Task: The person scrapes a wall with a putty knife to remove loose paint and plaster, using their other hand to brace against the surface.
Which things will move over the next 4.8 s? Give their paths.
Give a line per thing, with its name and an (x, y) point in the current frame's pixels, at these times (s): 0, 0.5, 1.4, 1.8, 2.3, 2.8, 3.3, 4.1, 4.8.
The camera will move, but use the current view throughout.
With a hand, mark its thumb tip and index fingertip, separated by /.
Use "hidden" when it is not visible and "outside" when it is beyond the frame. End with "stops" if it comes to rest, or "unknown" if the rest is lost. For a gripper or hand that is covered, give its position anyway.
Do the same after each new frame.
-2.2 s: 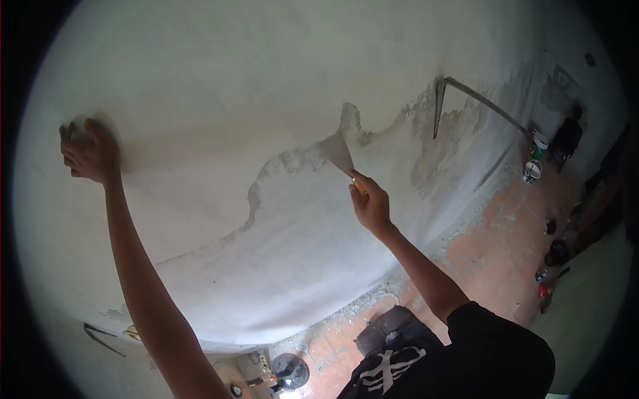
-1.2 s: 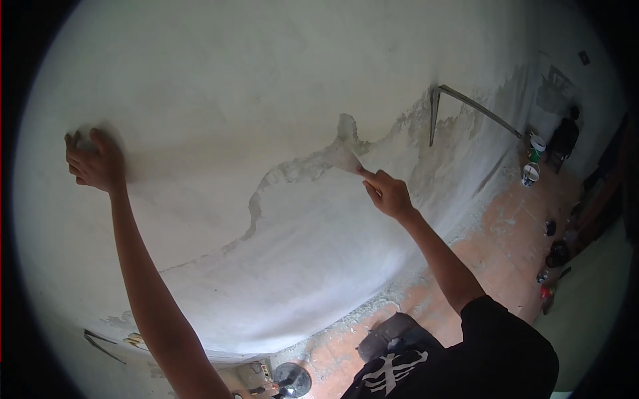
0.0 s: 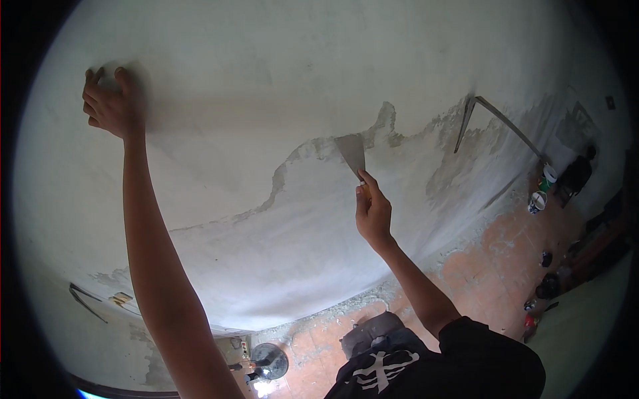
putty knife with yellow handle: (357, 167) (347, 171) (338, 174) (333, 177) (337, 175) (347, 174) (352, 168) (361, 170) (331, 173)
left hand: (120, 67)/(96, 70) (120, 65)/(92, 69) (120, 66)/(96, 69) (179, 136)/(153, 133) (344, 201)/(352, 207) (354, 194)/(363, 203) (359, 195)/(361, 190) (366, 197)/(364, 191) (337, 199)/(340, 196)
right hand: (359, 189)/(362, 172) (348, 194)/(350, 175) (338, 197)/(340, 179) (334, 206)/(339, 177) (353, 189)/(339, 171) (358, 166)/(347, 154) (354, 173)/(349, 187) (365, 173)/(360, 188) (334, 177)/(331, 192)

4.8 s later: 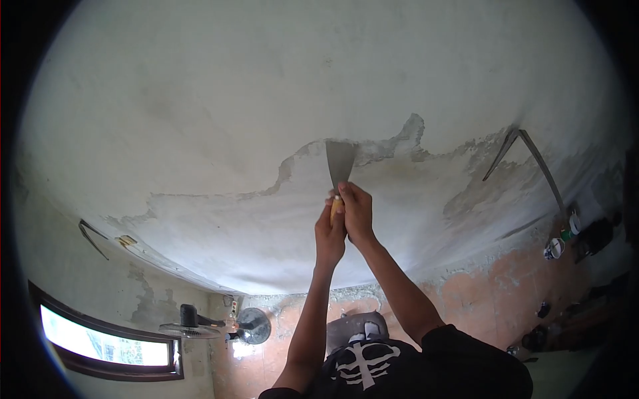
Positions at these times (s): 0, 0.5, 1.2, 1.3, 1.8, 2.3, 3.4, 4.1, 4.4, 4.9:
putty knife with yellow handle: (339, 177) (336, 178) (330, 172) (330, 175) (339, 178) (348, 176) (363, 174) (366, 176) (354, 176) (357, 174)
left hand: (337, 205)/(344, 201) (333, 204)/(343, 203) (323, 200)/(336, 203) (321, 201)/(334, 204) (332, 205)/(338, 204) (340, 205)/(348, 207) (357, 205)/(363, 208) (361, 205)/(367, 206) (349, 204)/(360, 210) (356, 207)/(366, 211)
right hand: (341, 181)/(334, 195) (338, 180)/(330, 196) (331, 175)/(321, 190) (334, 175)/(321, 192) (340, 179)/(330, 192) (349, 179)/(339, 192) (365, 175)/(354, 193) (367, 178)/(356, 194) (355, 176)/(345, 191) (360, 175)/(351, 196)

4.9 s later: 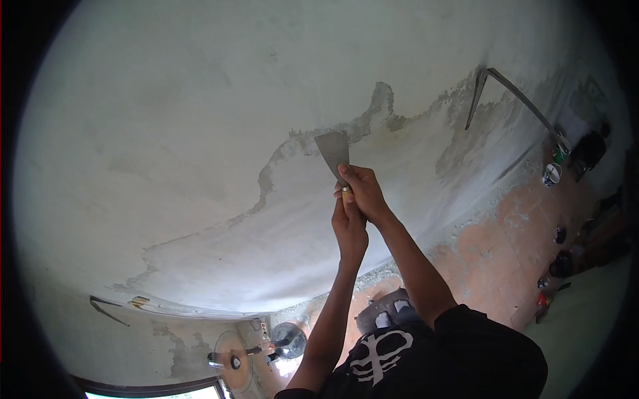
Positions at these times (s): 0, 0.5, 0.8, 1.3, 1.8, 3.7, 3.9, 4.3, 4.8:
putty knife with yellow handle: (338, 163) (337, 145) (341, 159) (336, 161) (332, 160) (367, 230) (344, 286) (348, 285) (402, 274)
left hand: (348, 195)/(359, 197) (348, 184)/(364, 186) (352, 190)/(367, 192) (346, 191)/(363, 194) (342, 190)/(358, 190) (366, 248)/(367, 258) (342, 299)/(343, 307) (347, 302)/(346, 306) (387, 294)/(385, 297)
right hand: (342, 162)/(339, 186) (342, 151)/(341, 175) (344, 159)/(344, 182) (339, 161)/(339, 186) (334, 160)/(335, 185) (390, 221)/(390, 229) (461, 298)/(465, 293) (436, 299)/(441, 294) (408, 250)/(410, 249)

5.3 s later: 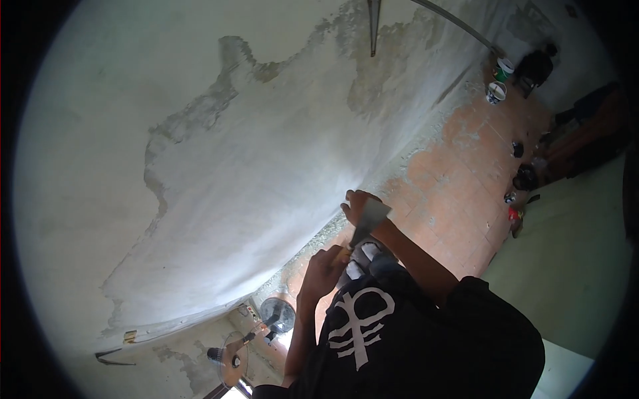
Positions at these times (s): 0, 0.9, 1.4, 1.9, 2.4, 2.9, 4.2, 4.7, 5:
putty knife with yellow handle: (360, 231) (343, 189) (373, 145) (273, 103) (269, 101) (267, 98) (263, 92) (271, 94) (273, 97)
left hand: (343, 255)/(342, 256) (357, 217)/(354, 214) (197, 131)/(185, 106) unknown
right hand: (344, 205)/(351, 201) (357, 210)/(346, 211) (373, 164)/(372, 160) (268, 136)/(276, 106) (262, 133)/(270, 107) (260, 130)/(269, 105) (258, 122)/(264, 100) (267, 118)/(276, 94) (270, 124)/(276, 100)

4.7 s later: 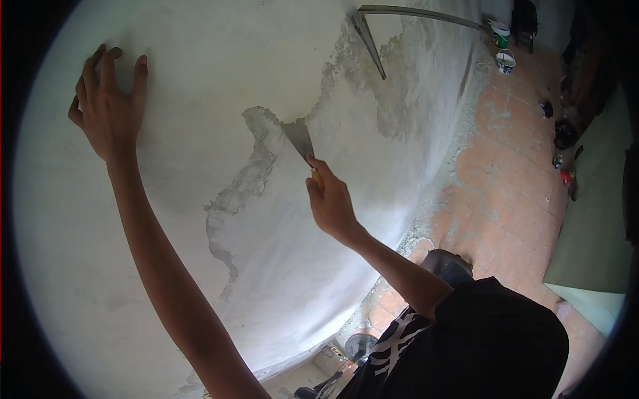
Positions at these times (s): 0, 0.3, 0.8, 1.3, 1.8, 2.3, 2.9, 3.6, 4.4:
putty knife with yellow handle: (306, 151) (308, 152) (307, 112) (294, 158) (304, 143) (305, 153) (297, 153) (297, 152) (297, 158)
right hand: (309, 173)/(310, 149) (314, 177)/(312, 154) (309, 140)/(311, 117) (297, 184)/(296, 155) (310, 176)/(309, 156) (310, 178)/(308, 157) (303, 180)/(302, 159) (301, 186)/(300, 167) (302, 181)/(302, 159)

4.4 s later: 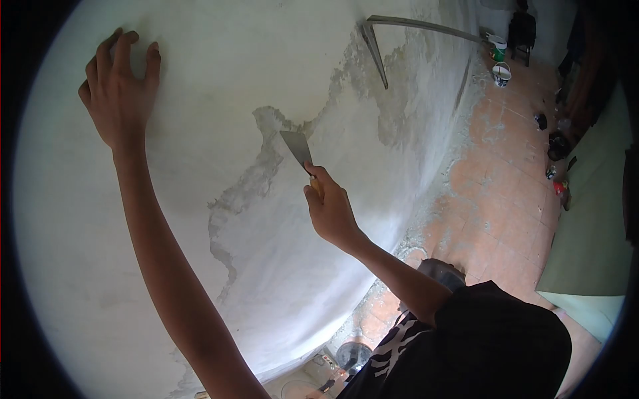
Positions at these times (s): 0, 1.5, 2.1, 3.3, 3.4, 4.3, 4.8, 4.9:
putty knife with yellow handle: (305, 160) (316, 157) (318, 156) (312, 159) (318, 142) (314, 150) (315, 148) (314, 154)
right hand: (309, 183)/(309, 160) (320, 184)/(320, 164) (322, 179)/(322, 159) (318, 186)/(316, 167) (322, 171)/(322, 153) (320, 178)/(318, 160) stops

